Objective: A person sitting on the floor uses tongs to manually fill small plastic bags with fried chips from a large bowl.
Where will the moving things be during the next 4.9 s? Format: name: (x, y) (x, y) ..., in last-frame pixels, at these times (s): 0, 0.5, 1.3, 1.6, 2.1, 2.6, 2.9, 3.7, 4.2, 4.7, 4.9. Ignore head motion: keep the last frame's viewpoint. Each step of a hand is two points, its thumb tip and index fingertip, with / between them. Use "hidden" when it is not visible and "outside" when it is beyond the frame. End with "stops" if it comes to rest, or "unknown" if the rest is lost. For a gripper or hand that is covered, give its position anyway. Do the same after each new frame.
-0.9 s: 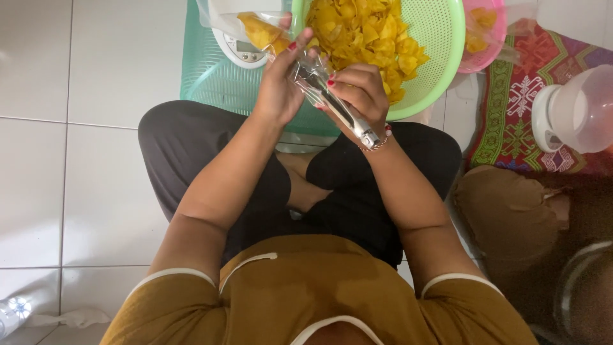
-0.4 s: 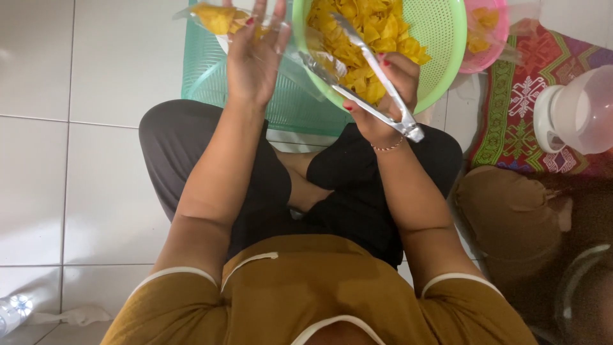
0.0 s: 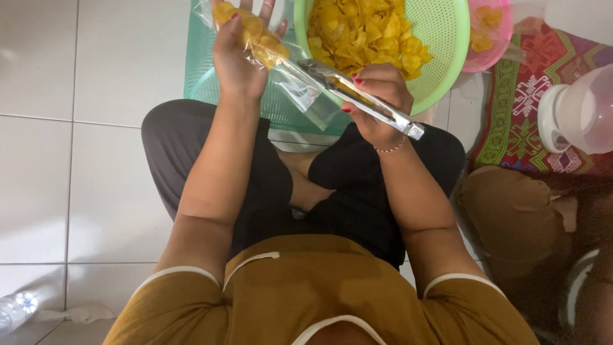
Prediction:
clear plastic bag with chips: (270, 56) (274, 55) (266, 44) (267, 42) (284, 30) (303, 38) (297, 37) (284, 40) (257, 27) (144, 65) (150, 70)
metal tongs: (362, 98) (352, 86) (391, 75) (364, 112) (342, 91) (386, 79) (385, 89) (437, 81) (475, 89) (397, 120) (392, 122)
left hand: (237, 22)/outside (227, 19)/outside (227, 14)/outside (230, 3)/outside (282, 35)/outside (284, 10)/(293, 6) (279, 12)/(286, 12) (244, 13)/(261, 11) outside (135, 56)/(138, 56) (142, 62)/(143, 62)
right hand: (339, 101)/(359, 85) (330, 108)/(359, 66) (371, 86)/(396, 54) (338, 117)/(358, 100) (319, 88)/(332, 70) (363, 81)/(380, 61) (362, 92)/(387, 67) (437, 85)/(447, 61) (486, 84)/(477, 65) (421, 76)/(405, 87) (423, 73)/(407, 82)

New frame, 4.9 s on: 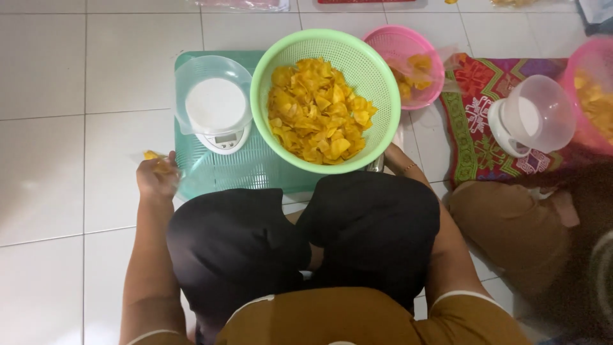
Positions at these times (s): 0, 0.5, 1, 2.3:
clear plastic bag with chips: (161, 167) (159, 180) (117, 129) (231, 135)
metal tongs: (377, 165) (391, 161) (478, 86) (346, 113)
left hand: (154, 162)/(155, 161) (148, 172)/(158, 167) (84, 123)/(94, 105) (195, 121)/(203, 106)
right hand: (392, 120)/(382, 128) (408, 124)/(395, 130) (470, 85)/(476, 71) (332, 127)/(337, 107)

